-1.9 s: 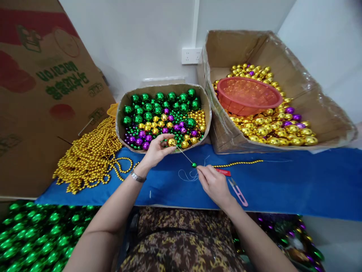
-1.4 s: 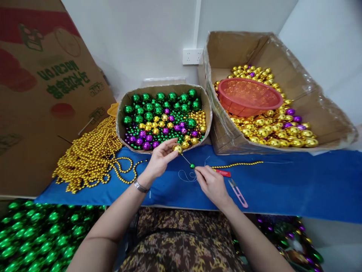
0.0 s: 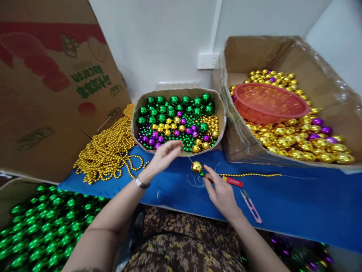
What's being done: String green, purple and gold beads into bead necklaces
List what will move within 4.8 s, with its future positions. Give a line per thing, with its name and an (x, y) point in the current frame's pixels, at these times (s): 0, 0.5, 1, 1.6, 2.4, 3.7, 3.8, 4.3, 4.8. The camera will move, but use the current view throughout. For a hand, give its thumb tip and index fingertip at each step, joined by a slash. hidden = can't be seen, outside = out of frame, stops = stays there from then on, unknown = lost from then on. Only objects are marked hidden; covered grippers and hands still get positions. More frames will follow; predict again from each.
long beading needle: (194, 164) (193, 163) (191, 162) (188, 163) (196, 166) (205, 159) (207, 156) (194, 162) (193, 166)
medium gold bead: (196, 167) (195, 166) (192, 164) (191, 166) hidden (208, 183) stops
small green bead: (202, 174) (201, 172) (198, 172) (197, 174) hidden (214, 190) stops
small purple bead: hidden hidden (166, 135) (176, 148) hidden (208, 180) stops
large green bead: (204, 128) (204, 128) (204, 128) (204, 128) (204, 128) (205, 124) (203, 124) (173, 147) (181, 155)
left hand: (178, 149)/(180, 142) (154, 121)/(150, 124) (164, 133)/(166, 133) (173, 146)/(179, 145) (193, 161)/(192, 163) (209, 129)/(208, 120) (206, 127)/(206, 118) (166, 138)/(177, 141) (181, 154)/(185, 146)
right hand: (205, 178)/(202, 165) (205, 176)/(202, 163) (202, 176)/(197, 167) (202, 178)/(196, 169) (202, 176)/(197, 168) (210, 171)/(204, 168) (213, 172)/(206, 167) (207, 176)/(201, 170) (204, 177)/(198, 172)

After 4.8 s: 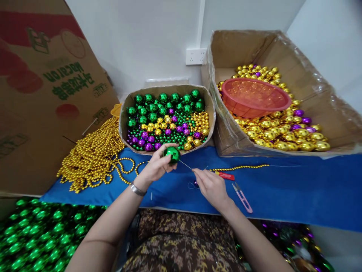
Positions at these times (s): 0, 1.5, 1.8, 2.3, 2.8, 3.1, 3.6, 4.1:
long beading needle: (186, 165) (188, 171) (187, 171) (187, 157) (208, 137) (207, 136) (175, 157) (154, 183)
large green bead: (171, 155) (176, 163) (174, 163) (193, 164) (214, 148) (212, 146) (184, 165) (164, 187)
small gold bead: hidden hidden hidden hidden hidden hidden (169, 147) (152, 154)
left hand: (171, 154)/(176, 146) (179, 169)/(182, 150) (178, 168)/(181, 150) (182, 133)/(187, 129) (193, 129)/(195, 128) (193, 126)/(196, 122) (167, 146)/(168, 142) (150, 153)/(151, 149)
right hand: (197, 174)/(191, 170) (197, 178)/(191, 175) (196, 179)/(190, 176) (201, 174)/(196, 172) (217, 161)/(210, 160) (214, 159)/(207, 159) (189, 175)/(184, 175) (175, 193)/(172, 193)

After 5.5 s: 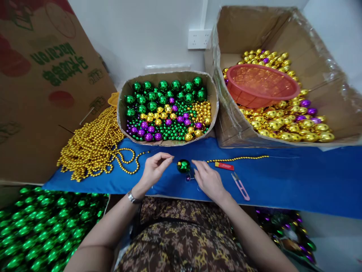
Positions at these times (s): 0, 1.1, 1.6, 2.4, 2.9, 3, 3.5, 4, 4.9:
long beading needle: (176, 162) outside (206, 147) (181, 155) (185, 158) (185, 158) (186, 159) (184, 159) (191, 150)
large green bead: (184, 166) (180, 158) (186, 172) stops
small gold bead: (179, 164) hidden (176, 176) stops
medium purple bead: hidden hidden hidden (164, 139) (175, 147) (174, 148) (175, 150) (173, 149) (195, 156)
left hand: (172, 159)/(172, 159) (187, 165)/(180, 147) (166, 139)/(164, 137) (160, 129)/(168, 132) (175, 147)/(176, 138) (175, 147)/(177, 141) (175, 150)/(175, 143) (174, 147)/(172, 142) (167, 132)/(168, 130)
right hand: (194, 169)/(190, 161) outside/(359, 142) (210, 161)/(201, 157) (197, 168)/(190, 164) (196, 169)/(189, 166) (197, 169)/(189, 167) (197, 170)/(190, 167) (193, 171)/(186, 166) (202, 166)/(197, 162)

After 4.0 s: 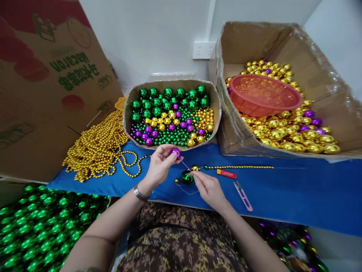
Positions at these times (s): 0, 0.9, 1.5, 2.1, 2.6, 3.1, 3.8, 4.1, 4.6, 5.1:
long beading needle: (186, 165) (193, 156) (190, 156) (187, 157) (198, 149) (194, 152) (193, 158) (192, 160) (191, 163) (193, 166)
medium purple bead: (176, 154) (197, 162) (195, 163) (193, 164) (203, 159) (199, 161) (196, 163) (197, 165) (195, 167) (197, 169)
small green bead: hidden hidden (176, 136) (178, 145) (200, 151) (194, 154) (191, 156) (191, 159) (188, 161) (191, 164)
medium gold bead: hidden hidden hidden hidden hidden (181, 139) (184, 147) (182, 150) (179, 152) (182, 157)
left hand: (176, 153)/(175, 147) (171, 137)/(172, 135) (175, 134)/(176, 132) (180, 145)/(176, 143) (195, 142)/(192, 136) (183, 137)/(185, 135) (186, 150)/(185, 139) (185, 153)/(181, 143) (183, 157)/(179, 147) (185, 163)/(184, 150)
right hand: (195, 177)/(188, 172) (204, 172)/(199, 169) (201, 173)/(195, 169) (200, 174)/(194, 171) (208, 169)/(203, 169) (205, 171)/(200, 168) (205, 171)/(200, 167) (204, 172)/(200, 170) (203, 173)/(199, 170) (203, 174)/(199, 172)

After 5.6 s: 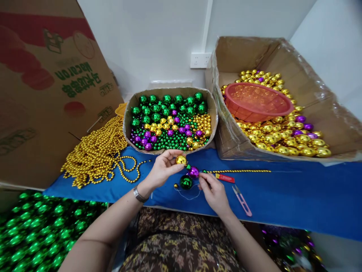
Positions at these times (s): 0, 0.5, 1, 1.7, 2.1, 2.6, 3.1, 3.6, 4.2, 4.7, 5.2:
long beading needle: (191, 169) (201, 163) (201, 163) (197, 165) (201, 175) (204, 178) (210, 176) (244, 173) (350, 183) (235, 159) (213, 151)
medium purple bead: (194, 173) (206, 171) (207, 172) (203, 173) (205, 179) (209, 198) hidden hidden (170, 162) (172, 156) (172, 156)
small green bead: (188, 167) (202, 165) (203, 166) (198, 166) (201, 175) hidden hidden hidden hidden hidden hidden
medium gold bead: (181, 161) (198, 157) (199, 158) (191, 159) (197, 171) (203, 196) (207, 202) hidden hidden (164, 163) (164, 163)
small purple bead: hidden hidden hidden (181, 149) (194, 167) hidden hidden hidden hidden (166, 173) (166, 173)
left hand: (183, 166)/(182, 153) (190, 134)/(192, 143) (192, 144)/(194, 143) (180, 145)/(178, 146) (194, 166)/(192, 164) (207, 171)/(208, 170) (208, 199)/(210, 196) (212, 202)/(212, 198) (173, 176)/(176, 175) (194, 119)/(191, 116) (196, 113)/(194, 108)
right hand: (200, 179)/(196, 175) (211, 174)/(211, 167) (213, 175)/(213, 167) (209, 176)/(209, 169) (209, 181)/(206, 174) (207, 186)/(201, 180) (219, 182)/(210, 177) (253, 172)/(244, 169) outside (231, 169)/(223, 164) (218, 167)/(211, 162)

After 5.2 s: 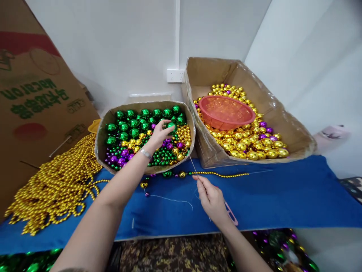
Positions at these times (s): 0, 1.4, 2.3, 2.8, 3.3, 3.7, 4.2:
long beading needle: (193, 165) (179, 186) (181, 172) (180, 173) (177, 176) (179, 187) (177, 182)
large green bead: (171, 127) (167, 175) (188, 181) (186, 181) (182, 183) (181, 189) (181, 196)
small gold bead: hidden hidden hidden (169, 157) (167, 165) (172, 180) hidden
left hand: (174, 128)/(172, 122) (170, 181)/(163, 162) (170, 159)/(174, 160) (168, 156)/(170, 154) (166, 167)/(169, 161) (173, 182)/(173, 176) (171, 179)/(171, 180)
right hand: (199, 182)/(192, 177) (187, 196)/(181, 194) (195, 193)/(191, 194) (193, 193)/(188, 193) (191, 194)/(187, 195) (188, 197)/(185, 197) (184, 193)/(180, 187)

